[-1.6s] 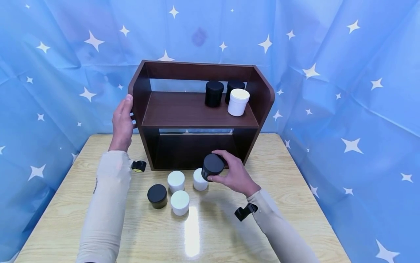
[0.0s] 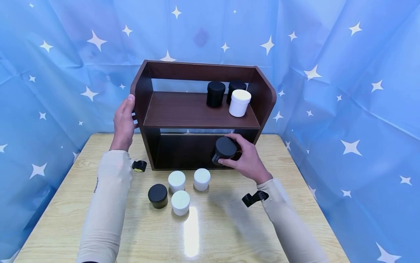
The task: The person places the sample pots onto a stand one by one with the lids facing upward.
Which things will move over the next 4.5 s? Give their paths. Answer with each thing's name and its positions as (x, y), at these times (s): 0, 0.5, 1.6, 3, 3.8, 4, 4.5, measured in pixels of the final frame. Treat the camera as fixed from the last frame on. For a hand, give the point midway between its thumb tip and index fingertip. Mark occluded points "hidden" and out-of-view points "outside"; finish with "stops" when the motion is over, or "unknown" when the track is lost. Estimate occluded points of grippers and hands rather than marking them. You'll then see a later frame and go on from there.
black sample pot: (224, 150) (227, 143) (230, 129) (227, 118) (224, 114) (223, 112) (223, 110)
right hand: (226, 148) (230, 141) (234, 126) (231, 114) (230, 109) stops

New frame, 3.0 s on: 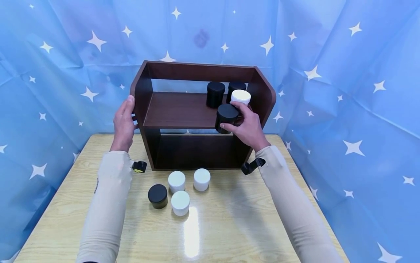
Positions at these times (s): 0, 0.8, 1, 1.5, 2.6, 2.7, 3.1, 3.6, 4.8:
black sample pot: (226, 118) (224, 114) (223, 112) (222, 110) (220, 106) stops
right hand: (231, 114) (229, 109) (228, 108) (228, 106) (226, 106) (225, 105) (224, 104) (222, 106) (226, 107)

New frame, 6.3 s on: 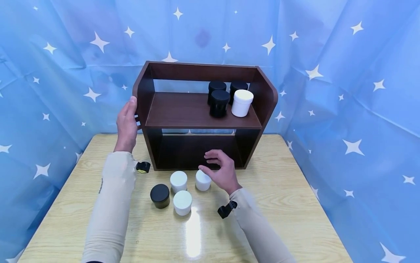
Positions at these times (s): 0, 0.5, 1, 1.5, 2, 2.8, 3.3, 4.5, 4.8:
white sample pot: (203, 180) (203, 180) (204, 179) (204, 179) (204, 179) (207, 169) (209, 167) (206, 163) (206, 162)
right hand: (207, 161) (207, 170) (206, 176) (207, 179) (207, 179) (210, 169) (212, 165) (209, 162) (209, 161)

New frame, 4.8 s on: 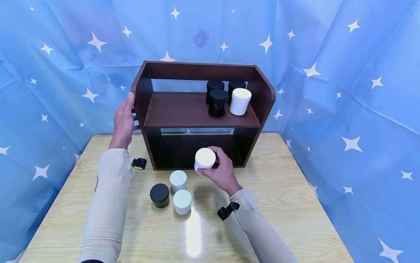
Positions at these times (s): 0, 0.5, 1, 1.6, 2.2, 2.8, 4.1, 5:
white sample pot: (205, 161) (205, 156) (204, 153) (205, 150) (205, 147) (206, 143) (205, 127) (203, 124)
right hand: (208, 160) (208, 156) (207, 152) (208, 148) (208, 145) (209, 141) (209, 125) (207, 121)

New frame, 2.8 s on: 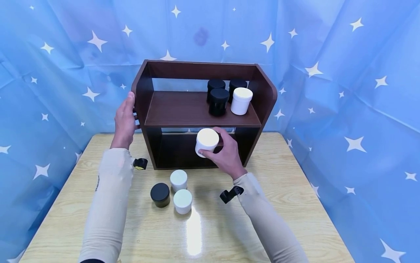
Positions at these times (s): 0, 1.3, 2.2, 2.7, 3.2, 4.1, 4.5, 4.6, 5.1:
white sample pot: (207, 142) (206, 127) (204, 124) (203, 121) (201, 118) (197, 113) (195, 112) (194, 111) (192, 106)
right hand: (210, 140) (209, 125) (208, 121) (207, 118) (204, 115) (201, 109) (200, 108) (199, 106) (197, 103)

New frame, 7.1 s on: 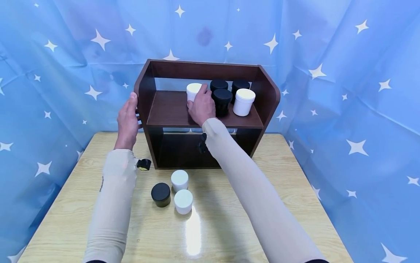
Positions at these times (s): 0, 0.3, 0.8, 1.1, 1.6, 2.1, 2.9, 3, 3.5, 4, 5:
right hand: (200, 93) (201, 93) (201, 91) (201, 91) (202, 90) (200, 87) (201, 85) (201, 86) (199, 93) (198, 98) (193, 123)

